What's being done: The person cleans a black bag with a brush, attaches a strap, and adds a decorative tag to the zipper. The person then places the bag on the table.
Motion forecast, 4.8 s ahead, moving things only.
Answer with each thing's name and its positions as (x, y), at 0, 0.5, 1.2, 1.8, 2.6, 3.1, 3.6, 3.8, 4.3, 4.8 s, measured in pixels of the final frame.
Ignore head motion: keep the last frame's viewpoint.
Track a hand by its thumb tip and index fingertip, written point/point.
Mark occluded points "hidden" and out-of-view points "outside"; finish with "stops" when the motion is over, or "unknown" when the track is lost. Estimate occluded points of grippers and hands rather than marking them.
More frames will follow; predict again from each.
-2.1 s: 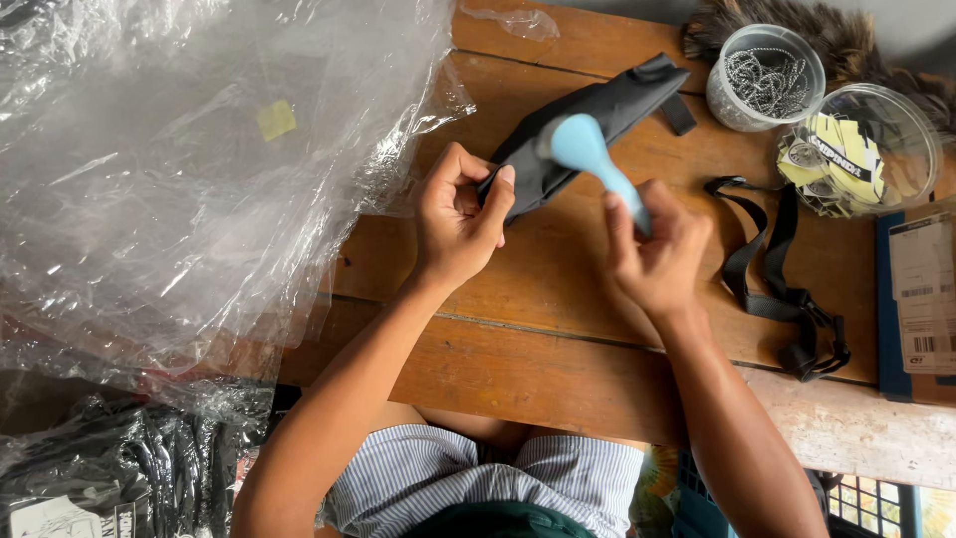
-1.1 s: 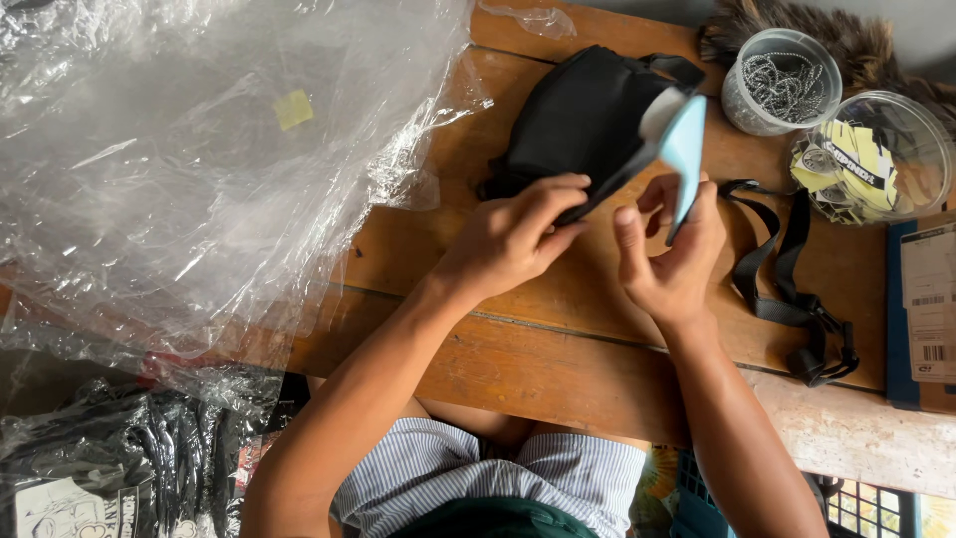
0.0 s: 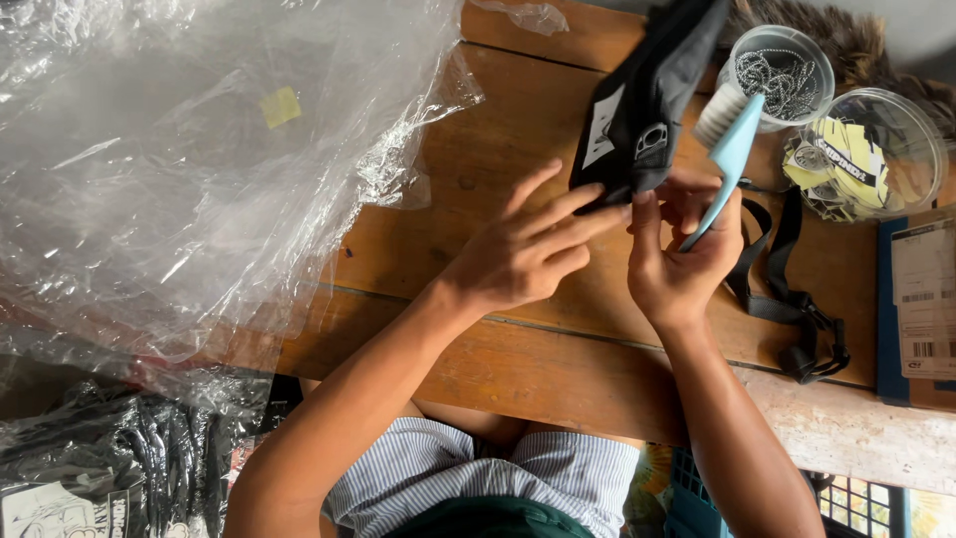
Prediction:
black pouch bag with white print: (645, 102) (566, 112) (581, 116) (539, 146) (519, 150) (508, 153) stops
light blue brush: (727, 157) (607, 200) (663, 167) (599, 199) (579, 223) (578, 219) (630, 180) (660, 188) (597, 218) (577, 226)
left hand: (580, 224)/(577, 255) (547, 183)/(543, 149) (565, 224)/(535, 115) (591, 289)/(582, 201) (573, 275)/(563, 211) (577, 263)/(559, 205) (579, 247)/(562, 205) (576, 246)/(572, 192) (573, 236)/(571, 215) (557, 234)/(558, 220)
right hand: (650, 193)/(680, 227) (604, 204)/(634, 244) (642, 205)/(671, 173) (610, 197)/(633, 229) (619, 251)/(623, 262) (613, 244)/(622, 259) (653, 223)/(660, 237) (683, 229)/(690, 235) (626, 244)/(636, 253) (615, 253)/(622, 258)

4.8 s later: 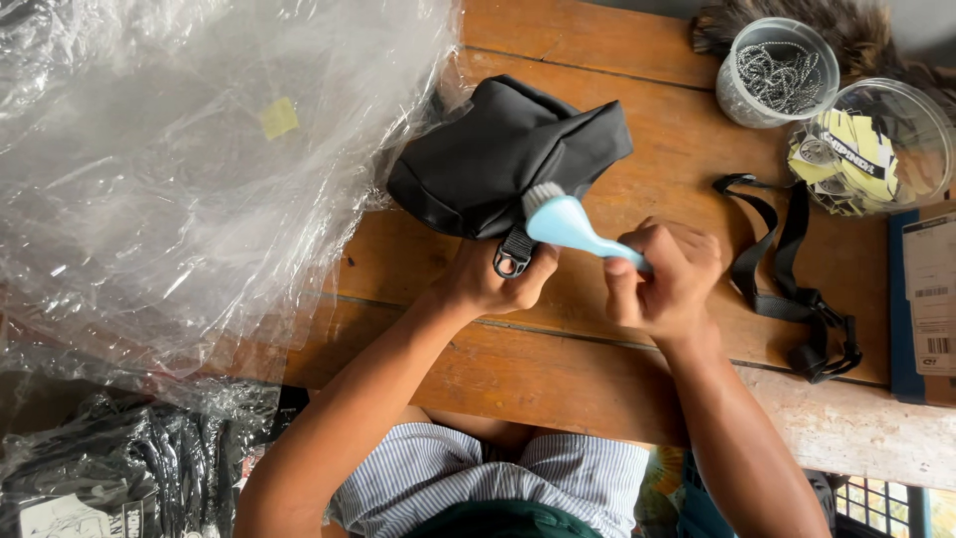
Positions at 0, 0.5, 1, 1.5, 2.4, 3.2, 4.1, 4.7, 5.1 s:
black pouch bag with white print: (505, 158) (502, 159) (503, 160) (507, 163) (511, 150) (559, 211) (572, 261) (562, 266) (558, 271)
light blue brush: (575, 230) (585, 219) (610, 197) (652, 170) (664, 166) (590, 171) (576, 218) (610, 176) (602, 183)
left hand: (555, 239)/(556, 225) (558, 231)/(558, 218) (549, 239)/(546, 218) (549, 240)/(549, 231) (516, 208)/(532, 190) (498, 135)/(512, 145) (522, 155)/(556, 175) (508, 155)/(535, 206) (493, 155)/(572, 181)
right hand: (613, 257)/(621, 261) (620, 255)/(628, 255) (644, 240)/(652, 249) (688, 224)/(681, 246) (695, 207)/(691, 233) (626, 193)/(622, 229) (606, 219)/(618, 247) (638, 188)/(659, 230) (631, 191)/(657, 241)

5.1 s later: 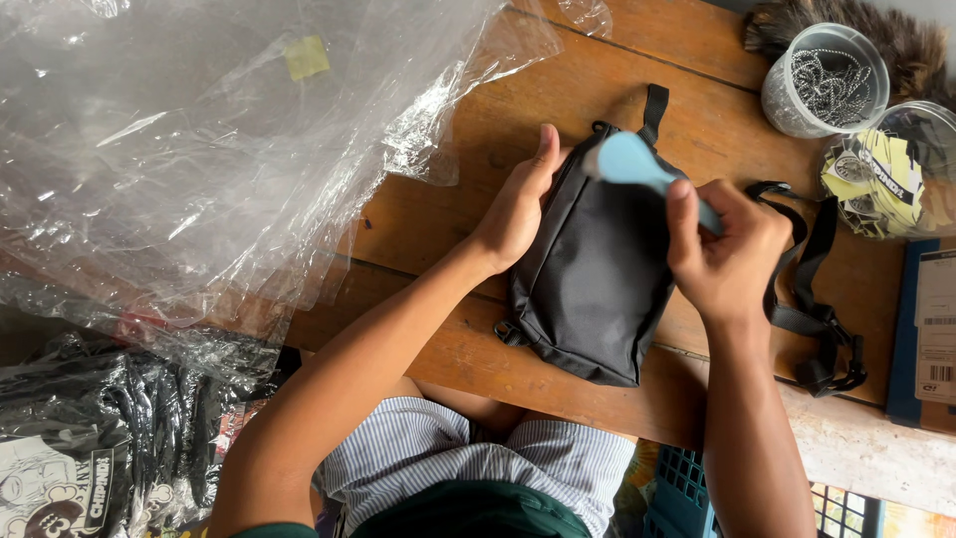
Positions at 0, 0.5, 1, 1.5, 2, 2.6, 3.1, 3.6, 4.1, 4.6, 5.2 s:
black pouch bag with white print: (595, 260) (593, 263) (593, 263) (592, 261) (618, 181) (634, 182) (692, 193) (677, 222) (647, 245) (622, 251) (636, 235)
light blue brush: (650, 173) (666, 161) (646, 173) (652, 165) (719, 133) (824, 117) outside (663, 204) (654, 199) stops
left hand: (546, 128)/(620, 167) (554, 112)/(614, 136) (536, 120)/(622, 136) (537, 123)/(624, 133) (577, 167)/(597, 97) (595, 258)/(572, 219) (686, 227)/(630, 213) (614, 153)/(589, 189) (607, 192)/(613, 195) (595, 161)/(573, 190) (608, 172)/(609, 149)
right hand: (681, 185)/(697, 241) (694, 174)/(695, 216) (686, 189)/(678, 224) (682, 184)/(677, 212) (742, 174)/(724, 201) (806, 181)/(766, 193) outside/(948, 254) (699, 251)/(706, 245) (704, 183)/(713, 249) (687, 188)/(710, 245) (682, 186)/(711, 244)

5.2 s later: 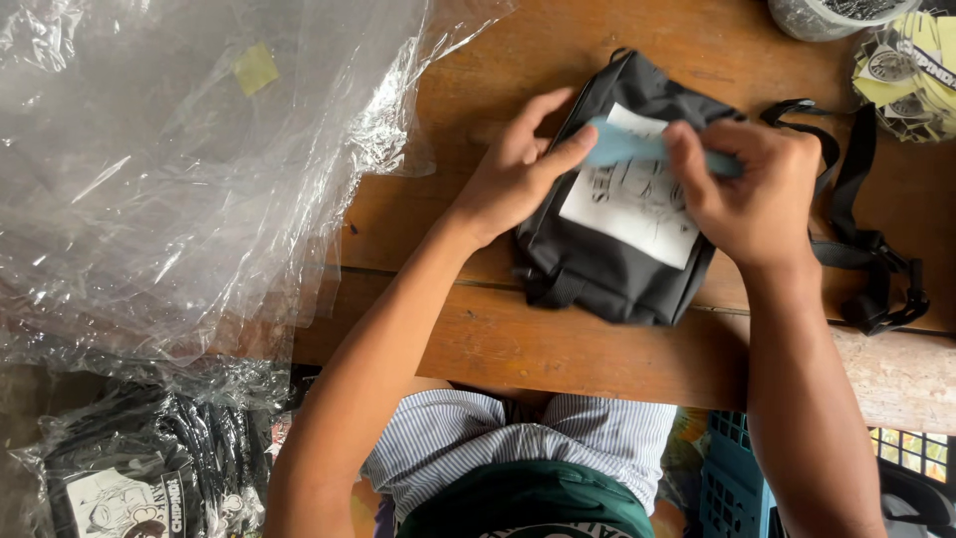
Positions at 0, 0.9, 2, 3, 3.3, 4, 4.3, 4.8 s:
black pouch bag with white print: (630, 191) (639, 134) (617, 136) (608, 147) (615, 148) (619, 157) (621, 153) (627, 147)
light blue brush: (645, 148) (661, 123) (611, 164) (645, 141) (624, 172) (622, 131) (685, 76) (708, 63)
left hand: (584, 128)/(588, 100) (570, 195)/(529, 73) (550, 144)/(551, 148) (554, 133)/(552, 152) (557, 136)/(528, 167) (553, 136)/(528, 170) (555, 138)/(521, 167) (554, 140)/(526, 159)
right hand: (676, 126)/(719, 185) (707, 127)/(724, 188) (643, 148)/(655, 194) (667, 130)/(691, 163) (652, 147)/(668, 184) (649, 127)/(671, 160) (704, 85)/(727, 139) (720, 78)/(732, 115)

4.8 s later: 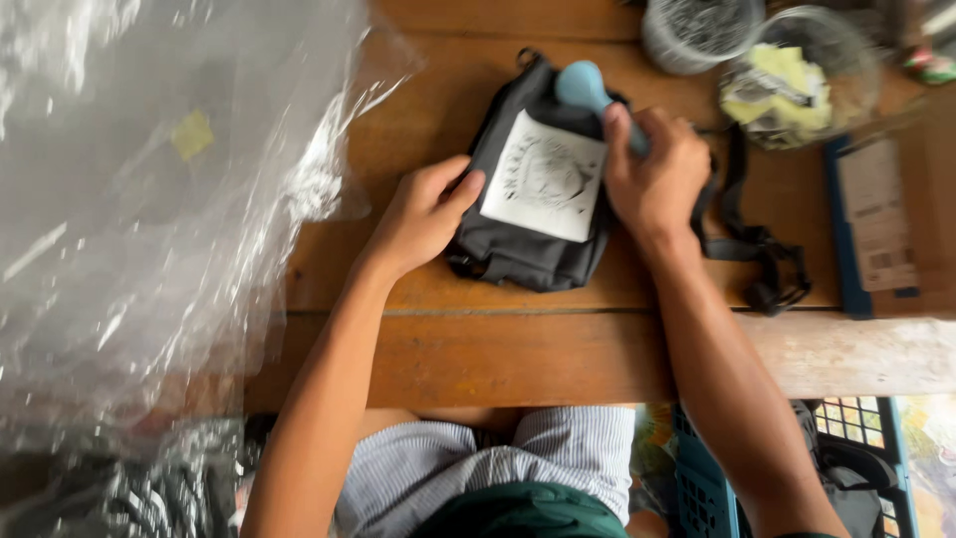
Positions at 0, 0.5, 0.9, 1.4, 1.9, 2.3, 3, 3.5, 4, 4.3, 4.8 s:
black pouch bag with white print: (541, 176) (529, 174) (507, 126) (515, 134) (516, 133) (507, 131) (497, 120) (511, 126) (521, 120) (521, 122) (514, 146)
light blue brush: (597, 102) (626, 106) (806, 111) (811, 196) (805, 198) (793, 203) stops
black strap with clips: (739, 232) (739, 232) (739, 232) (739, 232) (739, 232) (721, 222) (637, 241) (650, 268) (647, 260) (640, 258) (644, 273)
left hand: (476, 176)/(455, 195) (455, 173)/(457, 166) (477, 167)/(434, 119) (501, 185)/(469, 131) (501, 188)/(490, 162) (455, 234)/(492, 233) (508, 234)/(490, 224) (490, 199)/(484, 197) (485, 193)/(491, 197) (488, 193)/(493, 197) (495, 188)/(497, 189)
right hand: (608, 113)/(626, 142) (645, 122)/(658, 141) (816, 150)/(832, 140) (826, 240)/(834, 227) (812, 249)/(817, 241) (774, 273)/(791, 255) (638, 235)/(636, 227) (507, 203)/(488, 158) (505, 193)/(497, 173) (499, 200)/(490, 187) (506, 202)/(509, 189)

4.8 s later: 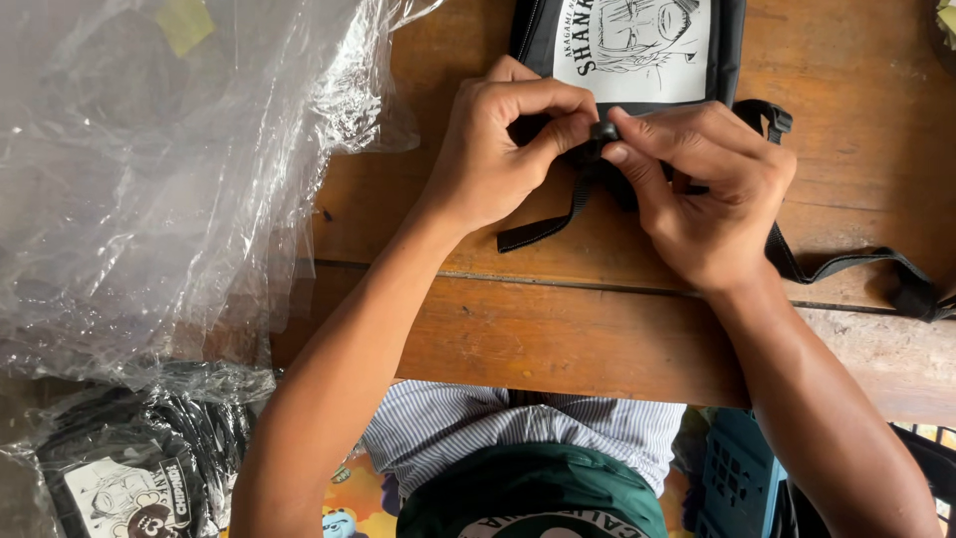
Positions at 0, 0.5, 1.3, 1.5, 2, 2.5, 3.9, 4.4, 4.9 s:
black pouch bag with white print: (627, 52) (629, 67) (639, 36) (631, 35) (616, 39) (616, 39) (642, 145) (615, 163) (623, 167)
black strap with clips: (792, 262) (772, 259) (788, 250) (816, 264) (742, 209) (722, 207) (788, 186) stops
left hand: (593, 117)/(594, 119) (586, 122)/(581, 137) (599, 105)/(587, 129) (599, 99)/(573, 145) (558, 66)/(543, 75) (521, 107)/(518, 4) outside outside outside
right hand: (606, 140)/(616, 121) (609, 131)/(615, 144) (623, 129)/(618, 150) (634, 138)/(636, 127) outside (915, 266)/outside (605, 28)/outside (612, 28)/outside (641, 2)/outside

